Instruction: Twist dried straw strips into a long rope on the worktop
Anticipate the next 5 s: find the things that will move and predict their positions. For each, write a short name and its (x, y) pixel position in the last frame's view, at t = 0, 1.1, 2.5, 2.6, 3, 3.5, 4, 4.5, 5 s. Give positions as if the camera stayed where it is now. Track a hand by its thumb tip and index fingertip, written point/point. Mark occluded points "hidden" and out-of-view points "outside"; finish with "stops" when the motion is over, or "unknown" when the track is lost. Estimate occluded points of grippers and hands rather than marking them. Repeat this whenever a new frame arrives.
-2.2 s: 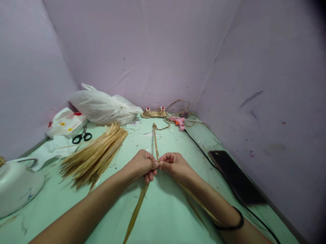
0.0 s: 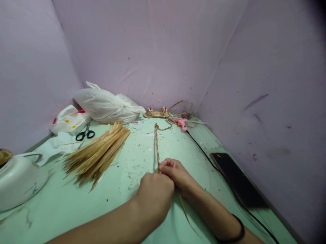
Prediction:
left hand: (170, 186)/(169, 189) (160, 173)/(159, 175) (156, 179)/(157, 180) unknown
right hand: (160, 170)/(163, 168) (164, 173)/(165, 178) (159, 172)/(159, 174) (159, 171)/(160, 173) (157, 168)/(161, 174) (161, 174)/(160, 176) (158, 186)/(158, 193) (158, 172)/(161, 176) (158, 174)/(158, 175)

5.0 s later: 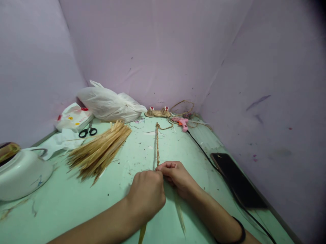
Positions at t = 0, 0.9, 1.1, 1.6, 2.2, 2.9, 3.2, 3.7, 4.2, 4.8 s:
left hand: (159, 183)/(159, 184) (155, 175)/(154, 176) (155, 176)/(155, 178) (157, 175)/(156, 177) (156, 178)/(153, 187) (157, 176)/(155, 181) (153, 178)/(152, 181) (155, 178)/(154, 179) (154, 178)/(153, 183) (156, 169)/(154, 177)
right hand: (158, 171)/(158, 172) (159, 173)/(158, 175) (161, 178)/(161, 183) (161, 168)/(161, 173) (157, 174)/(160, 175) (156, 177)/(157, 175) (159, 177)/(159, 182) (156, 178)/(160, 186) (157, 176)/(160, 177) (158, 177)/(158, 176)

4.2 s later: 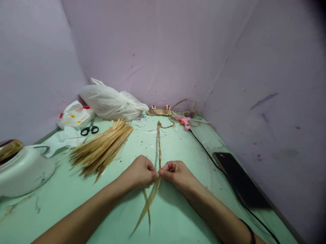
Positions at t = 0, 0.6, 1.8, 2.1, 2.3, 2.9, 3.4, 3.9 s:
left hand: (156, 177)/(155, 182) (158, 168)/(156, 175) (160, 179)/(158, 180) (159, 179)/(156, 182) (156, 178)/(154, 184) (157, 172)/(159, 176) (158, 180)/(157, 183) (159, 180)/(158, 185)
right hand: (159, 175)/(162, 176) (160, 176)/(160, 175) (164, 171)/(165, 177) (160, 177)/(162, 178) (160, 177)/(161, 178) (158, 175)/(161, 176) (162, 178)/(162, 181) (163, 189)/(161, 196)

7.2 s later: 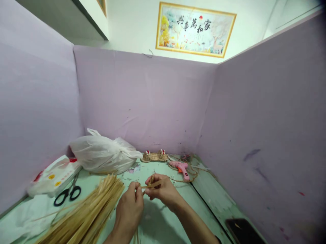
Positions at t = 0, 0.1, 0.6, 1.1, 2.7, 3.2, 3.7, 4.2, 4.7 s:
braided straw rope: (150, 186) (149, 187) (150, 187) (148, 184) (156, 174) (150, 199) (175, 193) (178, 202) (177, 201)
left hand: (140, 189)/(141, 194) (139, 191)/(141, 196) (141, 194)/(143, 199) (135, 186)/(135, 193) (104, 171)/(104, 170) (120, 184)/(121, 185) (125, 186)/(126, 190) (142, 227)/(150, 212) (128, 193)/(130, 195)
right hand: (143, 195)/(147, 186) (143, 192)/(147, 185) (154, 185)/(156, 171) (158, 181)/(155, 180) unknown

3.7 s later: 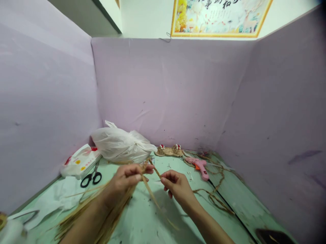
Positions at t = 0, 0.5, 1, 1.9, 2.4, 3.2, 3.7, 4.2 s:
braided straw rope: (196, 191) (200, 200) (197, 199) (184, 223) (194, 210) (185, 192) (216, 202) (214, 200)
left hand: (143, 178)/(144, 181) (160, 220)/(167, 206) (144, 184)/(146, 186) (152, 189)/(154, 192) (166, 184)/(168, 184) (169, 172)/(168, 170) (168, 171)/(167, 172) (164, 171)/(165, 173)
right hand: (160, 178)/(161, 180) (159, 177)/(158, 183) (156, 189)/(161, 185) (162, 196)/(162, 196) (173, 178)/(171, 179) (171, 164)/(170, 167) (173, 172)/(171, 171) (171, 180)/(169, 182)

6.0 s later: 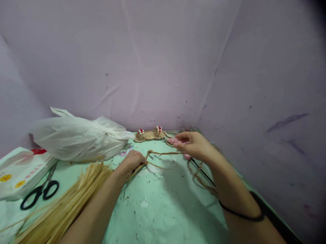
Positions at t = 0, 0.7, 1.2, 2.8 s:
braided straw rope: (173, 153) (177, 192) stops
right hand: (177, 146)/(176, 144) (149, 160)/(152, 162) (150, 162)/(152, 163) (152, 164)/(152, 163)

